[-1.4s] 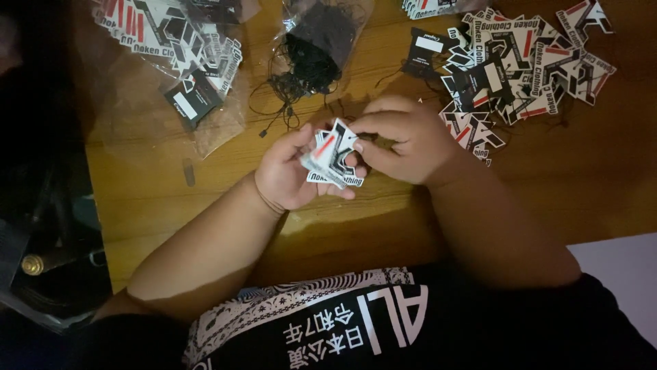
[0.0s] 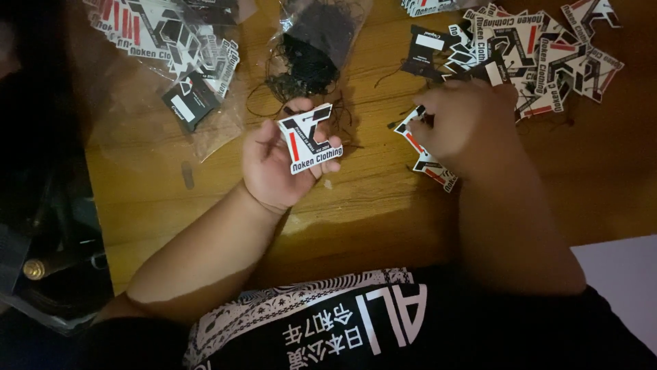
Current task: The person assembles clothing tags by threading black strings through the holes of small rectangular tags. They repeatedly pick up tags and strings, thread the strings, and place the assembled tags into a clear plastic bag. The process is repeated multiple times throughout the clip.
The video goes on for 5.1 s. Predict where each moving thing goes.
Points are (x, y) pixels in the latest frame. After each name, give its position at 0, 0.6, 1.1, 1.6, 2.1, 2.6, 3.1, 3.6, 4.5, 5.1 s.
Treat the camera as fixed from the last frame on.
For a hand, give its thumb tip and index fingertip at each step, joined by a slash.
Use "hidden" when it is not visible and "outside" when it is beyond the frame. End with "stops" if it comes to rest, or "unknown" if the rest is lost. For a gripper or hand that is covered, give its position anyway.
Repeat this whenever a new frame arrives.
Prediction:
stack of white Noken Clothing tags: (311, 141) (319, 140) (324, 145) (335, 152) (310, 146) (311, 145) (313, 145) (314, 145) stops
white logo tag with string: (414, 129) (405, 135) (351, 147) (343, 155) (309, 143) (310, 142) (312, 141) (313, 142) stops
black-backed logo tag with string: (425, 52) (425, 52) (425, 52) (425, 52) (425, 52) (416, 68) (406, 74) (410, 77) (442, 85) (431, 108)
left hand: (274, 124)/(308, 109) (317, 135)/(321, 104) (346, 185)/(342, 111) (344, 172)/(350, 141) (293, 129)/(304, 114) (276, 130)/(304, 112) (278, 130)/(307, 113) (279, 131)/(309, 113) (281, 129)/(310, 114) (286, 133)/(318, 112)
right hand: (416, 121)/(426, 111) (402, 104)/(389, 98) (378, 127)/(373, 116) (390, 99)/(390, 86) (459, 41)/(466, 31) (404, 86)/(419, 68) (423, 75)/(415, 86) (401, 95)/(423, 41) (448, 81)/(446, 74) (442, 94)/(439, 95)

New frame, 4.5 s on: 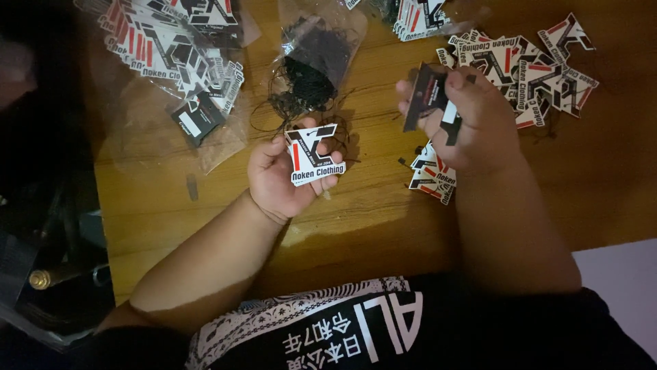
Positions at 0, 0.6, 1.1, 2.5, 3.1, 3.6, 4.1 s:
stack of white Noken Clothing tags: (314, 156) (318, 158) (322, 165) (335, 193) (329, 197) (335, 189) (338, 190)
white logo tag with string: (313, 153) (317, 156) (322, 164) (336, 194) (330, 197) (334, 187) hidden
black-backed logo tag with string: (431, 101) (421, 120) (349, 146) (375, 187) (367, 193) (356, 184) (340, 185)
left hand: (283, 141)/(310, 127) (288, 145)/(318, 126) (333, 158)/(326, 141) (347, 184)/(359, 178) (334, 184)/(351, 179) (325, 156)/(363, 164) (348, 178)/(359, 156)
right hand: (437, 97)/(436, 91) (432, 108)/(428, 109) (358, 148)/(358, 154) (441, 102)/(445, 123) (366, 186)/(348, 165) (371, 184)/(369, 175) (355, 168)/(350, 157)

